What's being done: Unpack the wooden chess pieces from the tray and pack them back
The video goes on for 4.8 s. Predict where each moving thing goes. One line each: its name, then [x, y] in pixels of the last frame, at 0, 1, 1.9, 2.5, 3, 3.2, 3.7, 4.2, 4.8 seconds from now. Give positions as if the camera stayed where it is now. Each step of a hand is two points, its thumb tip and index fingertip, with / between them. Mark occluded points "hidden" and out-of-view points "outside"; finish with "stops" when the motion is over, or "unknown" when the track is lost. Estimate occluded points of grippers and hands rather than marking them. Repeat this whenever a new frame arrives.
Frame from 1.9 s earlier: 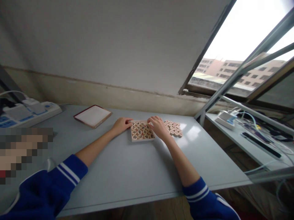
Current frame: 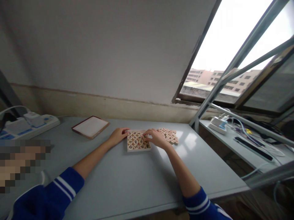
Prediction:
round wooden chess piece: [144, 137] [159, 132] hidden hidden hidden hidden hidden hidden hidden
round wooden chess piece: [146, 142] [146, 142] [146, 141] [158, 135] hidden hidden hidden hidden hidden
round wooden chess piece: [147, 147] [147, 147] [147, 147] [147, 147] [147, 147] [147, 147] [148, 148] [146, 148] [158, 139]
right hand: [144, 139]/[143, 136] [159, 131]/[160, 130] [146, 143]/[146, 139] [158, 135]/[159, 133] [161, 130]/[165, 123] [150, 139]/[151, 137] [147, 150]/[147, 147] [148, 152]/[146, 147] [158, 139]/[158, 138]

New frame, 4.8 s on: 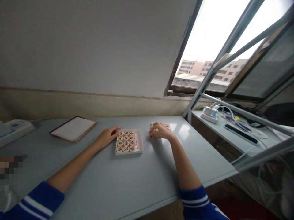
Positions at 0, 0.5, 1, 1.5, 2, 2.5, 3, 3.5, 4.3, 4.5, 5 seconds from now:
round wooden chess piece: [131, 134] [131, 134] [130, 133] [138, 124] [150, 123] hidden hidden hidden hidden hidden hidden
round wooden chess piece: [131, 138] [131, 138] [131, 138] [131, 138] [131, 138] [131, 136] [152, 125] hidden hidden hidden hidden
round wooden chess piece: [131, 143] [131, 143] [131, 143] [131, 143] [131, 143] [131, 143] [131, 143] [130, 141] [150, 129] [150, 126] hidden
right hand: [150, 134]/[150, 133] [152, 132]/[153, 129] [133, 138]/[128, 131] [138, 127]/[138, 123] [149, 125]/[150, 121] [133, 138]/[129, 134] [150, 127]/[151, 122] [133, 143]/[128, 142] [151, 130]/[149, 129] [150, 130]/[146, 125] [136, 150]/[131, 146]

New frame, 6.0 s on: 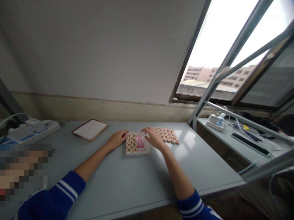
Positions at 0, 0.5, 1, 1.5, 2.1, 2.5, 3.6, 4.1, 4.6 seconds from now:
round wooden chess piece: [133, 137] [135, 134] [154, 130] hidden hidden hidden hidden hidden hidden
round wooden chess piece: [133, 141] [133, 141] [133, 141] [131, 140] [132, 139] [151, 132] hidden hidden hidden
round wooden chess piece: [134, 145] [134, 145] [134, 145] [134, 145] [134, 145] [134, 145] [146, 135] hidden hidden
round wooden chess piece: [134, 150] [134, 150] [134, 150] [134, 150] [134, 150] [134, 150] [134, 150] [134, 150] [140, 141]
right hand: [148, 137]/[143, 132] [137, 135]/[137, 131] [152, 130]/[154, 127] [136, 141]/[131, 139] [136, 141]/[133, 138] [149, 133]/[150, 130] [144, 137]/[145, 134] [145, 139]/[140, 135] [140, 144]/[139, 139]

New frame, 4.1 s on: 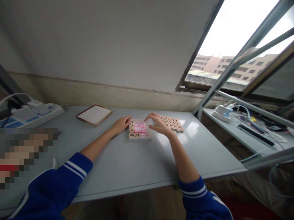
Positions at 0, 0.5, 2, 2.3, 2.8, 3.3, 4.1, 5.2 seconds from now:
white square tray: [140, 130] [140, 130] [128, 142] stops
round wooden chess piece: [137, 135] [145, 127] hidden hidden hidden hidden hidden hidden
round wooden chess piece: [131, 123] [131, 123] [127, 126] [148, 118] [151, 117] [151, 117] hidden hidden
round wooden chess piece: [131, 126] [131, 126] [131, 126] [131, 126] [131, 126] [127, 131] [150, 118] hidden
round wooden chess piece: [131, 131] [131, 131] [131, 131] [131, 131] [131, 131] [131, 131] [131, 131] [152, 121]
left hand: [131, 121]/[133, 121] [132, 121]/[134, 121] [126, 126]/[128, 127] stops
right hand: [150, 126]/[145, 122] [145, 130]/[144, 126] [129, 132]/[128, 126] [147, 118]/[149, 116] [147, 118]/[146, 113] [129, 136]/[126, 130] [146, 122]/[144, 118] [151, 124]/[151, 122]

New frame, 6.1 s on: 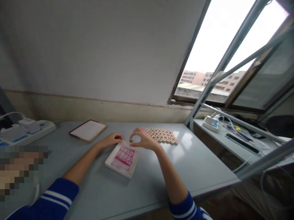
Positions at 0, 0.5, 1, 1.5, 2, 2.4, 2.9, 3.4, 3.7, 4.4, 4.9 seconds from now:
white square tray: [123, 159] [124, 158] [128, 156] [129, 155] [129, 153] [124, 155] [124, 153] [119, 150] [117, 147] [113, 147] [113, 147]
folded pink-lined chessboard sheet: [124, 157] [124, 157] [124, 157] [124, 157] [124, 157] [124, 157] [124, 157] [119, 152] [122, 145] [138, 163] [131, 174]
round wooden chess piece: [131, 141] [149, 139] [150, 139] [147, 144] [147, 140] hidden hidden hidden hidden hidden hidden
left hand: [123, 141]/[123, 143] [123, 142]/[123, 144] [122, 143]/[121, 144] [120, 143]/[120, 144] [120, 143]/[120, 143] [118, 141]/[121, 136] [116, 139]/[119, 130] [112, 137]/[112, 133] [108, 136]/[110, 128] [119, 134]/[123, 128] [137, 149]/[137, 146]
right hand: [131, 148]/[131, 141] [150, 142]/[148, 136] [150, 141]/[148, 138] [147, 144]/[149, 144] [147, 143]/[146, 141] [145, 141]/[144, 139] [142, 136]/[138, 135] [124, 153]/[122, 143] [131, 138]/[131, 139] [147, 161]/[144, 150] [140, 157]/[133, 149]

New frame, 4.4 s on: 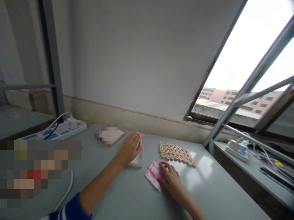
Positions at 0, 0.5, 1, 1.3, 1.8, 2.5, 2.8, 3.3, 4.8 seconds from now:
folded pink-lined chessboard sheet: [154, 175] [153, 182] [142, 139] [139, 137] [137, 146] [133, 149] [134, 140] [136, 142] [136, 151]
left hand: [140, 142]/[144, 137] [155, 160]/[154, 157] [140, 139]/[137, 139] [136, 138]/[136, 134] [135, 142]/[135, 139] [130, 145]/[128, 144] [130, 137]/[128, 136] [133, 137]/[130, 137] [129, 146]/[131, 142]
right hand: [161, 177]/[159, 164] [156, 169]/[151, 159] [143, 141]/[143, 134] [142, 144]/[143, 135] [139, 147]/[141, 137] [137, 149]/[138, 145] [136, 147]/[138, 146] [135, 150]/[136, 149] [140, 150]/[140, 148]

